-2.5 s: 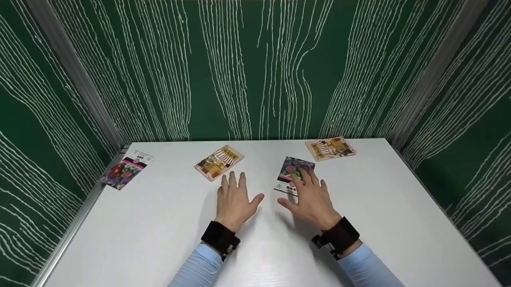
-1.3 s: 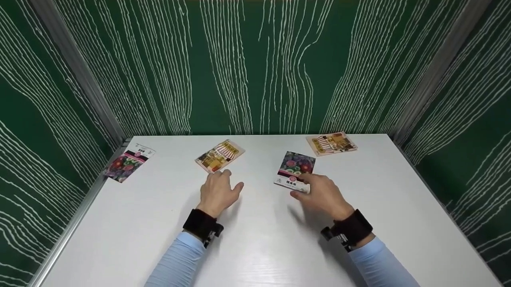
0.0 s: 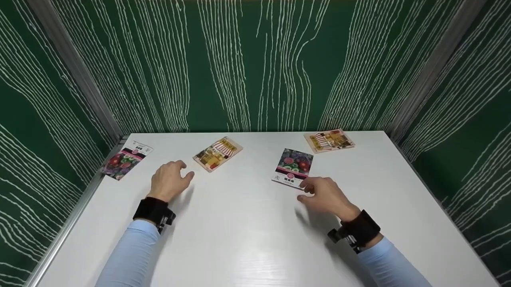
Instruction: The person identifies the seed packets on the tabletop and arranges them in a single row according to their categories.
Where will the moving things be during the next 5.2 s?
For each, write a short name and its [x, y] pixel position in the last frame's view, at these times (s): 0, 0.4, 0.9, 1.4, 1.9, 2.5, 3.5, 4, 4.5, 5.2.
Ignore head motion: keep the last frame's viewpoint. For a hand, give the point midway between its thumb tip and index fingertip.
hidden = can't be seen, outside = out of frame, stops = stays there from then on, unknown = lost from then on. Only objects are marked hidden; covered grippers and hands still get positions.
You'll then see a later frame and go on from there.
pink and white flower seed packet: [126, 160] [126, 160] [126, 160] [126, 160] [128, 158] [128, 159] [132, 169] [132, 169] [135, 171] [133, 164]
left hand: [199, 168] [176, 159] [161, 147] [151, 154] [153, 162] [154, 169] [148, 167] [145, 171] [143, 172] [136, 166]
right hand: [310, 192] [310, 192] [310, 194] [310, 194] [311, 195] [310, 197] [310, 198] [309, 199] [307, 200] [305, 201]

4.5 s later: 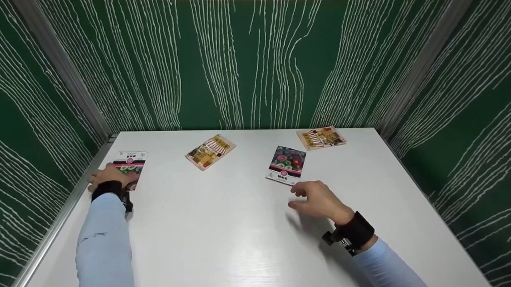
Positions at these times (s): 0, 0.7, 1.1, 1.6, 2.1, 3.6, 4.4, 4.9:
pink and white flower seed packet: [125, 170] [123, 163] [132, 153] [143, 145] [161, 147] [209, 156] [234, 175] [234, 182]
left hand: [133, 171] [126, 164] [135, 152] [146, 144] [164, 146] [213, 151] [236, 166] [242, 170]
right hand: [301, 197] [299, 198] [298, 196] [297, 196] [295, 197] [266, 167] [250, 165] [253, 175]

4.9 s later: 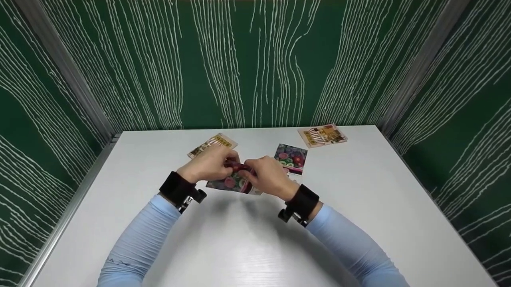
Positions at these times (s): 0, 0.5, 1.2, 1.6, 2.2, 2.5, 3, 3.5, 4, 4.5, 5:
pink and white flower seed packet: [236, 179] [238, 172] [239, 166] [231, 173] [219, 182] [213, 189] [207, 198] [203, 204] stops
left hand: [244, 168] [238, 159] [237, 160] [233, 161] [220, 168] [214, 176] [207, 185] [204, 188] [201, 190] [201, 188] [200, 186]
right hand: [255, 172] [258, 168] [258, 165] [254, 175] [245, 186] [242, 193] [236, 201] [232, 202] stops

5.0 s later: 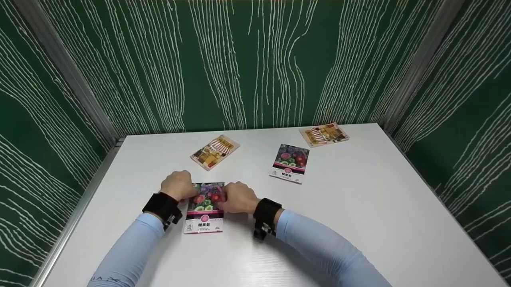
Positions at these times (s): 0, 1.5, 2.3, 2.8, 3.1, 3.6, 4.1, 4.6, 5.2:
left hand: [203, 188] [225, 179] [244, 174] [258, 166] [266, 164] [277, 163] [289, 165] [294, 169] [292, 172]
right hand: [233, 204] [241, 183] [260, 173] [272, 166] [281, 162] [297, 155] [312, 154] [309, 156] [308, 157]

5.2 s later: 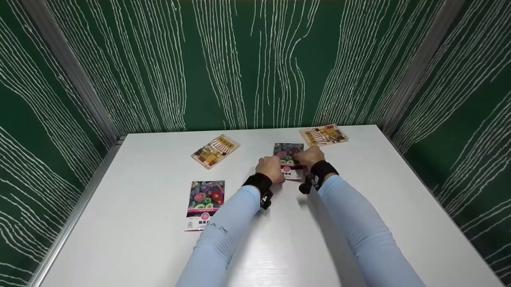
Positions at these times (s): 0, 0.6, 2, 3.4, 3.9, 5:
pink and white flower seed packet: [288, 161] [289, 157] [271, 165] [249, 191] [246, 199] [245, 205]
left hand: [291, 172] [289, 166] [270, 164] [248, 188] [245, 198] [245, 211]
right hand: [308, 157] [309, 156] [292, 157] [270, 170] [266, 178] [264, 183]

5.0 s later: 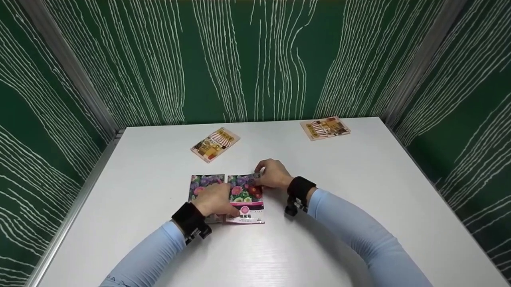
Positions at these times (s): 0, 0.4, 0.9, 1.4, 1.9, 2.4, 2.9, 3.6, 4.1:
left hand: [245, 204] [245, 204] [245, 202] [245, 189] [245, 178] [245, 172] [243, 163] [232, 150] [230, 142]
right hand: [264, 177] [264, 177] [264, 176] [270, 169] stops

